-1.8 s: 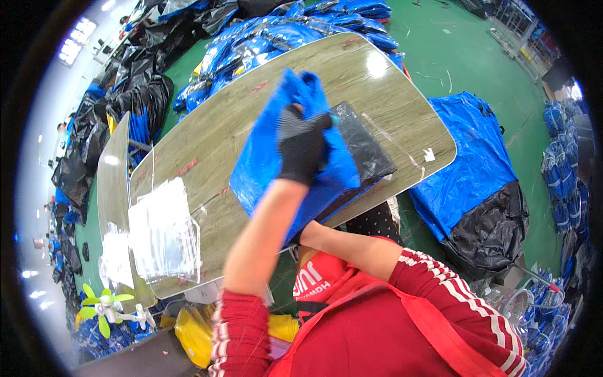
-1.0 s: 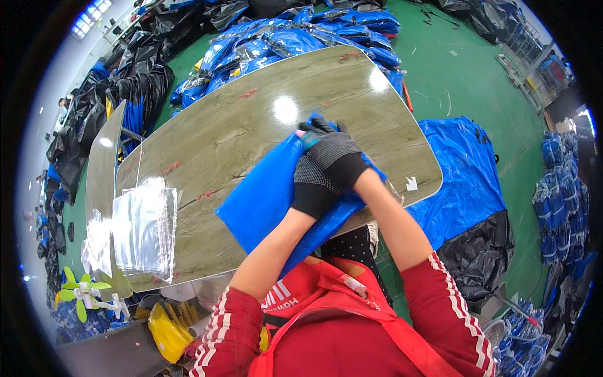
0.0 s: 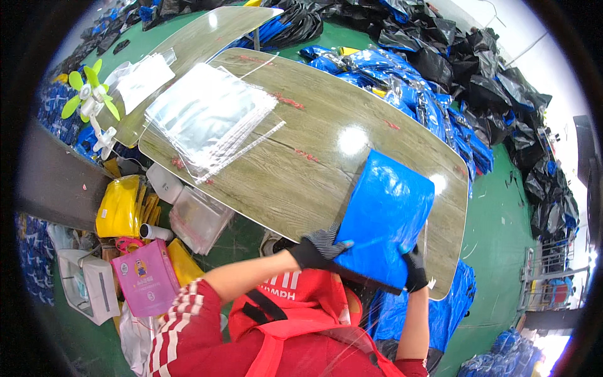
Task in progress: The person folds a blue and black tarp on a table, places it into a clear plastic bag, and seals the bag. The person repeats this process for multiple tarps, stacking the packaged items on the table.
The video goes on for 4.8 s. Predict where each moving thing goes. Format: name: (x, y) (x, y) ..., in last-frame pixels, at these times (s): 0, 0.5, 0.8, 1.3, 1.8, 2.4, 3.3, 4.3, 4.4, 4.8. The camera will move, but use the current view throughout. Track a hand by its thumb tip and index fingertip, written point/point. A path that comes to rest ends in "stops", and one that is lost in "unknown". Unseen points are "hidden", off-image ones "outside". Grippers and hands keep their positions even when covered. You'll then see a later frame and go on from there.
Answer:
blue and black tarp: (384, 221) (382, 239) (370, 235) (379, 254) (377, 261) (376, 260) (309, 250) (313, 254) (321, 257) (343, 274)
clear plastic bag: (215, 123) (215, 123) (240, 131) (306, 157) (311, 159) (311, 164) (361, 166) (368, 194) (374, 197) (409, 214)
left hand: (350, 244)/(341, 227) (335, 220)/(340, 195) (268, 160)/(269, 149) (312, 197)/(310, 186) (315, 200)/(315, 191) (315, 193)/(311, 190) (316, 195)/(322, 189) (309, 203)/(302, 190) (316, 215)/(310, 207) (325, 192)/(321, 194)
right hand: (404, 248)/(404, 233) (410, 265)/(408, 242) (404, 259)/(401, 235) (412, 270)/(408, 251) (413, 278)/(409, 259) (412, 275)/(408, 258) (375, 200)/(367, 205) (355, 245)/(356, 228) (361, 259)/(357, 245) (410, 256)/(397, 258)

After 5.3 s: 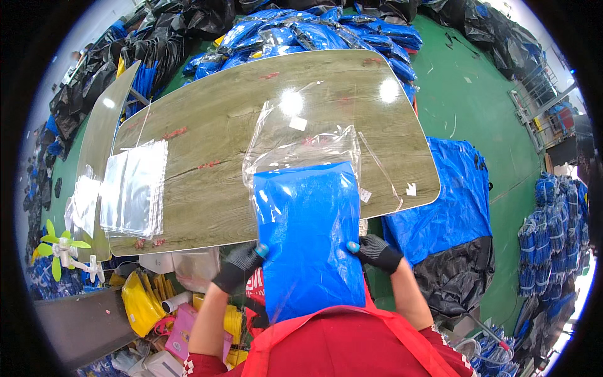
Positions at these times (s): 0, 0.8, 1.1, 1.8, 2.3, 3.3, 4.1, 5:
blue and black tarp: (309, 240) (293, 223) (296, 223) (302, 238) (298, 198) (296, 133) (311, 227) (308, 230)
clear plastic bag: (303, 179) (292, 181) (294, 200) (299, 224) (298, 195) (295, 141) (310, 217) (309, 223)
left hand: (257, 240)/(260, 237) (250, 222)/(256, 202) (259, 245)/(267, 224) (261, 244)/(262, 226) (280, 268)/(272, 240) (185, 123)/(195, 89) (251, 150)/(252, 152) (251, 155)/(261, 156)
right hand: (346, 246)/(346, 239) (336, 263)/(333, 228) (332, 255)/(347, 205) (337, 239)/(335, 215) (358, 264)/(363, 216) (397, 76)/(383, 64) (326, 111)/(331, 116) (287, 123)/(289, 128)

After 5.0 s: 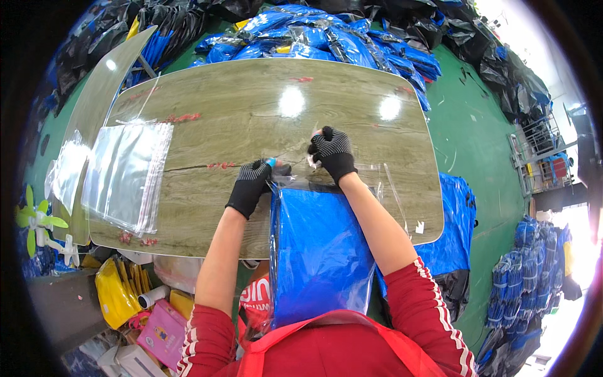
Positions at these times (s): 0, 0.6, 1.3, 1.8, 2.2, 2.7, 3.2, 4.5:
blue and black tarp: (318, 253) (320, 255) (315, 259) (317, 264) (316, 261) (271, 69) hidden hidden
clear plastic bag: (318, 245) (320, 246) (316, 256) (318, 262) (317, 260) (271, 69) hidden hidden
blue and black tarp: (445, 245) (445, 245) (445, 245) (445, 245) (445, 245) (429, 249) (456, 232) (292, 239)
left hand: (271, 163)/(280, 166) (350, 209)/(354, 189) (282, 196)/(284, 182) (267, 191)/(277, 175) (291, 191)/(288, 177) (232, 73)/(240, 74) (313, 113)/(334, 129) (102, 224)/(84, 218)
right hand: (313, 136)/(312, 141) (359, 162)/(352, 165) (315, 185)/(315, 171) (316, 216)/(316, 189) (346, 214)/(359, 201) (380, 245)/(386, 238) (489, 231)/(493, 215) (476, 239)/(485, 240)

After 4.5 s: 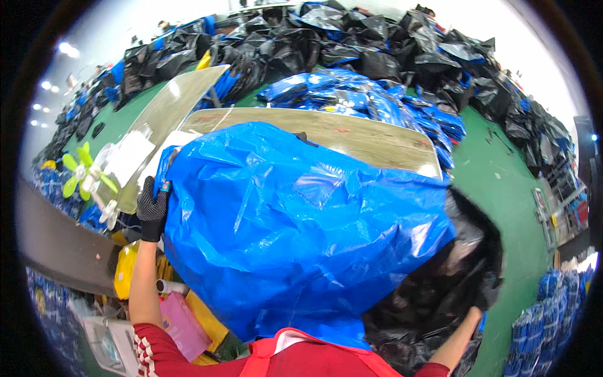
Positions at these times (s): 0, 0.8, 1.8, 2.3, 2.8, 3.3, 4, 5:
blue and black tarp: (316, 240) (335, 229) (325, 212) (335, 207) (335, 235) (309, 237) (337, 217) (301, 204)
left hand: (165, 186)/(150, 179) (312, 210)/(316, 185) (364, 209)/(378, 194) (212, 196)/(222, 192) (291, 188)/(292, 169) (347, 201)/(345, 179) (226, 171)/(211, 158) (166, 240)/(161, 224)
right hand: (489, 274)/(499, 276) (442, 210)/(448, 207) (421, 202)/(426, 182) (423, 243)/(413, 233) (397, 212)/(412, 189) (399, 184)/(416, 173) (405, 190)/(409, 171) (396, 207)/(403, 207)

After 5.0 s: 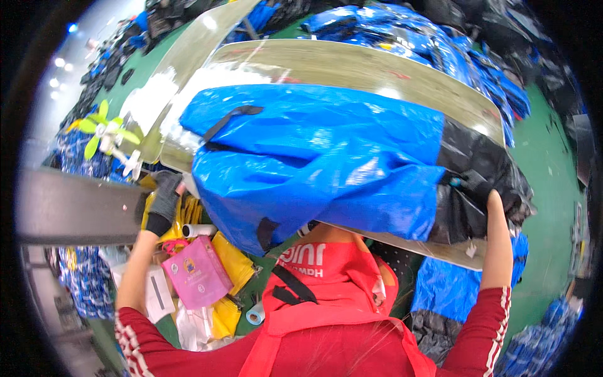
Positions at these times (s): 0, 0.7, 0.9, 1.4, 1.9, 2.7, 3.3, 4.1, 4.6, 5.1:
blue and black tarp: (344, 170) (327, 156) (335, 159) (394, 188) (397, 196) (380, 182) (351, 170) (365, 185) (388, 192) (401, 203)
left hand: (188, 195)/(183, 178) (180, 152)/(181, 146) (178, 157)/(174, 149) (342, 195)/(362, 162) (403, 209)/(419, 197) (345, 163)/(351, 165) (185, 158)/(186, 147) (249, 125)/(251, 102) (388, 208)/(404, 170) (405, 221)/(421, 180)
right hand: (451, 182)/(457, 182) (466, 192)/(473, 196) (462, 196)/(469, 198) (458, 231)/(480, 206) (457, 256)/(484, 240) (462, 191)/(464, 185) (478, 194)/(483, 199) (439, 186)/(447, 191) (487, 210)/(491, 215) (497, 276)/(499, 265)

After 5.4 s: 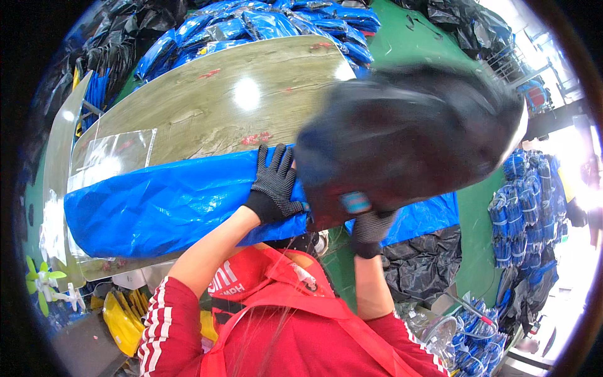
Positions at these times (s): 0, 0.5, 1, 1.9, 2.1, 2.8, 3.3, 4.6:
blue and black tarp: (287, 184) (181, 207) (173, 209) (191, 202) (178, 204) (245, 178) (242, 182) (253, 197)
left hand: (305, 204)/(295, 160) (206, 228)/(200, 195) (180, 206)/(182, 180) (95, 221)/(96, 221) (74, 224)/(81, 217) (319, 156)/(305, 152) (273, 140)/(278, 123) (173, 160)/(165, 129)
right hand: (346, 205)/(359, 178) (233, 245)/(220, 202) (196, 252)/(172, 210) (166, 214)/(165, 184) (163, 215)/(165, 186) (191, 245)/(184, 226) (261, 174)/(274, 144) (287, 196)/(288, 175)

